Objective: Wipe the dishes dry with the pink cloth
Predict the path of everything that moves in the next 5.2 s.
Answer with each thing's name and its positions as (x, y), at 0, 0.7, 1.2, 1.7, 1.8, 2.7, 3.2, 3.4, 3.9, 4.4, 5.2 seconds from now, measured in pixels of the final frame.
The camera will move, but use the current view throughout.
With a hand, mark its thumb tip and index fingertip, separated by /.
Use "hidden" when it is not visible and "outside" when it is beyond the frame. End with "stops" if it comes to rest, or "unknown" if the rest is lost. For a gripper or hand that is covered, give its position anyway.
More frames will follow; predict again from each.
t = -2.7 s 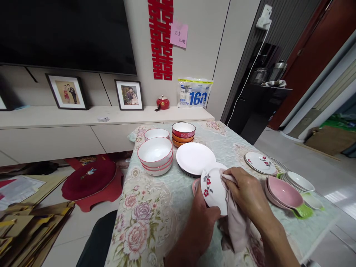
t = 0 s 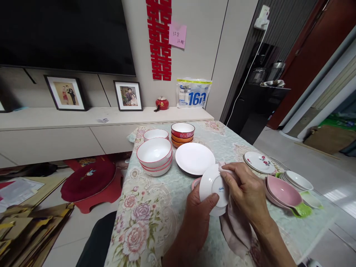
small white plate with red flowers: (215, 190) (216, 191) (215, 191) (215, 191) (214, 191) (217, 191) (215, 194) (210, 191) (212, 192) (214, 197) (206, 180)
pale pink cloth: (236, 225) (237, 222) (233, 235) (239, 223) (240, 223) (232, 242) (237, 236) (236, 237) (240, 233) (236, 241) (198, 198)
left hand: (221, 194)/(216, 174) (221, 195)/(216, 176) (221, 201)/(222, 188) (217, 192)/(214, 175) (219, 193)/(214, 174) (222, 198)/(219, 190) (226, 209)/(218, 179) (222, 199)/(216, 178) (204, 181)/(212, 172) (200, 179)/(217, 176) (187, 174)/(205, 169)
right hand: (226, 171)/(223, 169) (229, 169)/(225, 168) (208, 187)/(202, 190) (227, 173)/(228, 171) (226, 173)/(228, 170) (206, 195)/(198, 200) (216, 179)/(209, 179) (210, 187)/(201, 189) (218, 187)/(212, 187) (209, 185)/(203, 187) (207, 201)/(204, 209)

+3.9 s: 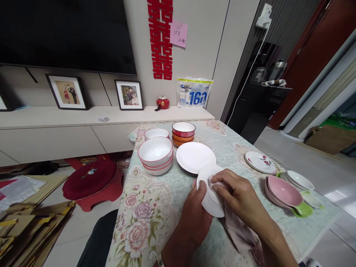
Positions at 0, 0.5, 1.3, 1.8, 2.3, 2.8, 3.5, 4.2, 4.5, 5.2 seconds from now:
small white plate with red flowers: (213, 191) (216, 195) (207, 179) (213, 189) (213, 188) (215, 188) (219, 194) (217, 190) (214, 185) (213, 184)
pale pink cloth: (241, 232) (238, 240) (199, 197) (239, 235) (238, 234) (237, 222) (238, 226) (239, 226) (237, 219) (236, 218)
left hand: (206, 180)/(213, 171) (201, 178)/(219, 175) (188, 173)/(206, 168) (203, 178)/(214, 172) (205, 180)/(212, 170) (214, 185)/(215, 172) (224, 193)/(224, 177) (218, 188)/(217, 173) (210, 183)/(212, 171) (207, 182)/(210, 169)
right hand: (219, 186)/(213, 186) (210, 184)/(204, 186) (209, 200)/(205, 208) (216, 183)/(212, 186) (216, 184)/(213, 189) (229, 172)/(225, 173) (230, 172)/(224, 169) (227, 174)/(222, 174) (231, 174)/(229, 175) (233, 169)/(232, 170)

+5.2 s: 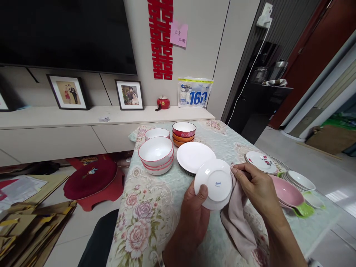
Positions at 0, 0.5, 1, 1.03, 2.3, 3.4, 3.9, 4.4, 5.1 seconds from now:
small white plate with red flowers: (214, 184) (217, 188) (217, 188) (218, 190) (218, 191) (207, 179) (219, 190) (198, 173) (211, 182)
pale pink cloth: (237, 219) (239, 227) (240, 231) (240, 233) (239, 225) (239, 221) (240, 221) (236, 240) (237, 228)
left hand: (208, 182)/(210, 169) (219, 191)/(214, 172) (222, 195)/(214, 172) (224, 196)/(216, 173) (224, 195)/(219, 175) (203, 179)/(198, 162) (221, 193)/(219, 173) (192, 174)/(191, 162) (207, 182)/(205, 166)
right hand: (234, 169)/(233, 170) (229, 172)/(226, 170) (225, 175)/(221, 174) (224, 176)/(219, 174) (227, 173)/(222, 172) (230, 173)/(227, 173) (232, 171)/(229, 170) (208, 187)/(206, 194) (221, 177)/(220, 178)

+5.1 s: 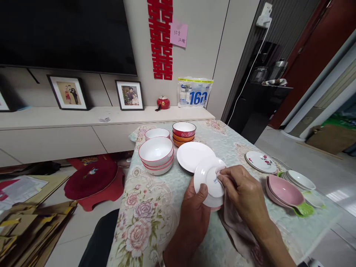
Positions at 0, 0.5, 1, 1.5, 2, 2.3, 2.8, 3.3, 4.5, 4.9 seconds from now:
small white plate with red flowers: (211, 181) (198, 173) (207, 179) (218, 188) (211, 181) (209, 180) (221, 181) (217, 183) stops
left hand: (207, 181)/(205, 165) (189, 173)/(187, 159) (199, 177)/(194, 163) (219, 189)/(214, 169) (207, 181)/(206, 165) (205, 180)/(204, 166) (221, 199)/(228, 182) (220, 197)/(229, 188) (214, 189)/(207, 173) (216, 192)/(211, 176)
right hand: (221, 176)/(220, 177) (216, 181)/(214, 183) (228, 173)/(226, 173) (232, 172)/(224, 169) (224, 174)/(219, 173) (216, 186)/(211, 188) (233, 164)/(228, 164) (225, 172)/(222, 163) unknown

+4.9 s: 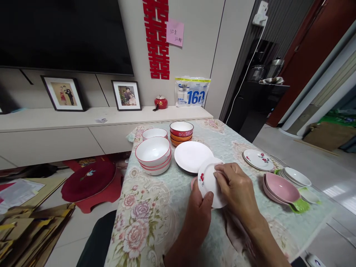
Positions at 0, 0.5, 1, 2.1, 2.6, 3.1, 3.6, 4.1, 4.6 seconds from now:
small white plate with red flowers: (214, 182) (215, 189) (214, 189) (214, 183) (214, 188) (216, 180) (211, 180) (209, 176) (196, 169)
pale pink cloth: (235, 228) (234, 218) (229, 220) (235, 218) (228, 218) (225, 219) (237, 220) (231, 218) hidden
left hand: (213, 191)/(208, 175) (216, 197)/(213, 176) (216, 195)/(213, 174) (218, 210)/(212, 170) (219, 214)/(217, 176) (217, 212)/(214, 173) (199, 177)/(202, 168) (194, 177)/(197, 165) (188, 172)/(182, 159)
right hand: (219, 172)/(214, 169) (222, 170)/(215, 164) (212, 177)/(203, 172) (226, 173)/(220, 169) (214, 174)/(208, 167) (205, 185)/(199, 185) (226, 173)/(221, 169) (216, 190)/(209, 194) unknown

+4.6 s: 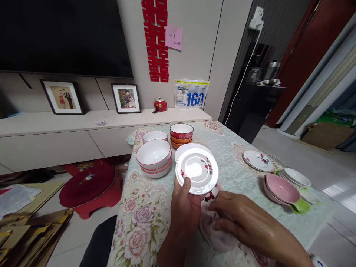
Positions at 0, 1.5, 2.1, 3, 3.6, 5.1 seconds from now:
small white plate with red flowers: (196, 171) (262, 156) (257, 157) stops
pale pink cloth: hidden (225, 229) (225, 229) (225, 229) (225, 229) (232, 230)
pink square cat dish: (207, 195) (207, 195) (207, 195) (207, 195) (207, 194) (194, 180)
left hand: (188, 175)/(182, 162) (197, 176)/(194, 171) (192, 175)/(190, 171) (191, 174)/(188, 171) (190, 181)/(189, 174) (176, 170)/(186, 162)

